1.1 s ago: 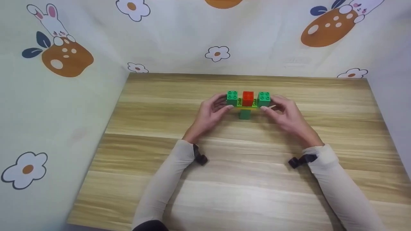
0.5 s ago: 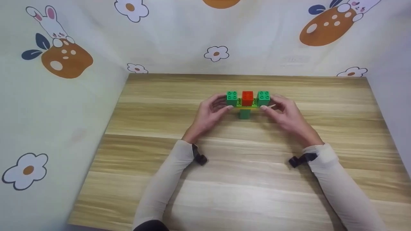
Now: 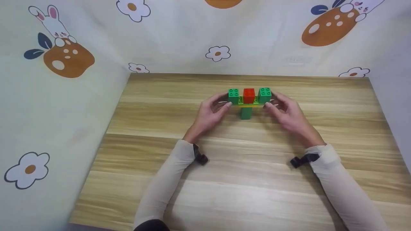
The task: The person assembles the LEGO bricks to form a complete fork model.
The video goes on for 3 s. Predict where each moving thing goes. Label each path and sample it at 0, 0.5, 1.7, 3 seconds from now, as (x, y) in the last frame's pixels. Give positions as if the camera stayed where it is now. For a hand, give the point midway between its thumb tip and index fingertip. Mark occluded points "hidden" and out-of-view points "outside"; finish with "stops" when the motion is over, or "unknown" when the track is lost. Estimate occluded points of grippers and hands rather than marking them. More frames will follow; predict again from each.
right hand: (264, 99) (263, 98) (261, 103) (260, 109)

